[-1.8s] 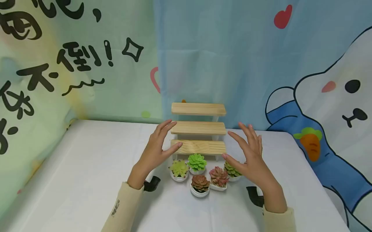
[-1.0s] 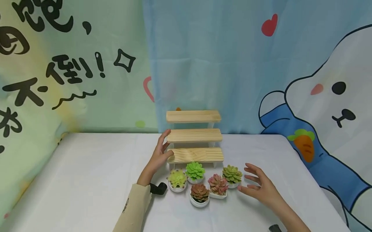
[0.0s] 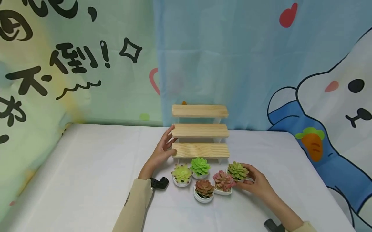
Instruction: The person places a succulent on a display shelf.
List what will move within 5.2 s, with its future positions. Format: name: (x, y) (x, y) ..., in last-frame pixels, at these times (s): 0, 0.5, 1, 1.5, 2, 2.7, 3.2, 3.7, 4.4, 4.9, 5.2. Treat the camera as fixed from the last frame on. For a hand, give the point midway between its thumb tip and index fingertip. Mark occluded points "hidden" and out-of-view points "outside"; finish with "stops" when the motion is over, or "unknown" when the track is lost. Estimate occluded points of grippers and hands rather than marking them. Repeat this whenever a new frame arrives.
olive green succulent in round white pot: (237, 172) (240, 173) (244, 170) (238, 162) (230, 151) (213, 130) (204, 116) (195, 105) (193, 103) stops
right hand: (245, 170) (248, 170) (251, 167) (246, 158) (239, 147) (225, 128) (216, 113) (207, 103) (206, 103) (216, 108) (223, 117)

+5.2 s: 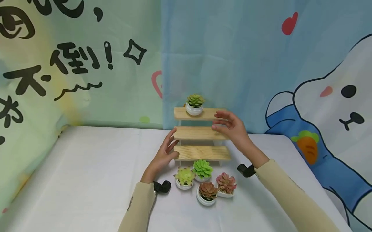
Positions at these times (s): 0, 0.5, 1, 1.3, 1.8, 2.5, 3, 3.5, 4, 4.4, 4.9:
pink succulent in square white pot: (226, 185) (226, 185) (226, 185) (226, 185) (226, 184) (227, 185) (231, 182) (234, 169) (227, 147) (225, 123) (219, 108)
right hand: (225, 119) (235, 143) (237, 163) (236, 174) (233, 180) (234, 182) (238, 178) (241, 166) (236, 144) (234, 123) (229, 109)

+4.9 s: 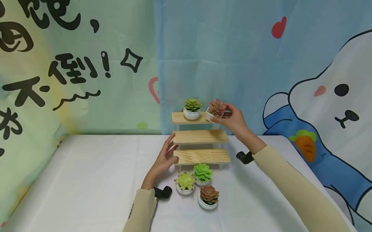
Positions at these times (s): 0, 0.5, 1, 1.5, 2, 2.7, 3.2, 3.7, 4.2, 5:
reddish brown succulent in round white pot: (209, 197) (209, 197) (209, 197) (209, 197) (209, 197) (209, 197) (209, 197) (207, 198) (209, 201) (218, 194)
right hand: (226, 111) (223, 110) (225, 109) (237, 116) (233, 135) (228, 167) (218, 187) (214, 191) (217, 194) (225, 187)

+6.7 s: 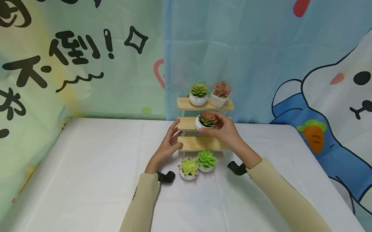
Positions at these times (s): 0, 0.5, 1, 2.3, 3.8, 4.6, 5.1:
reddish brown succulent in round white pot: (206, 122) (201, 117) stops
bright green succulent in round white pot: (206, 160) (206, 160) (206, 160) (206, 160) (207, 161) (209, 162) (220, 166)
right hand: (214, 120) (210, 116) (210, 117) (221, 136) (218, 159) (220, 159) (230, 163)

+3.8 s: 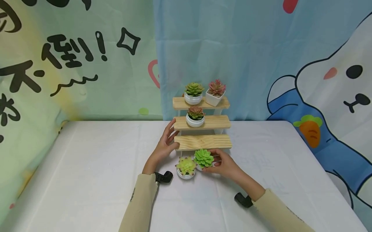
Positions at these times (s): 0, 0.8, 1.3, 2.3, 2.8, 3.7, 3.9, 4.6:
bright green succulent in round white pot: (203, 160) (206, 160) (217, 164) (225, 140) (220, 124) (216, 115) stops
right hand: (215, 157) (217, 157) (227, 161) (235, 139) (232, 123) (228, 115) (228, 116) (234, 129)

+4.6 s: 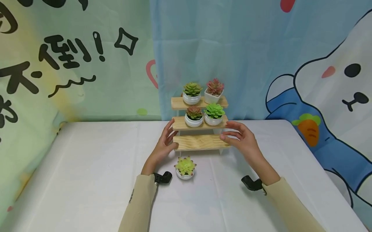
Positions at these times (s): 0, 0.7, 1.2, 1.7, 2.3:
right hand: (233, 129) (212, 152) (199, 163) (195, 164) (200, 164)

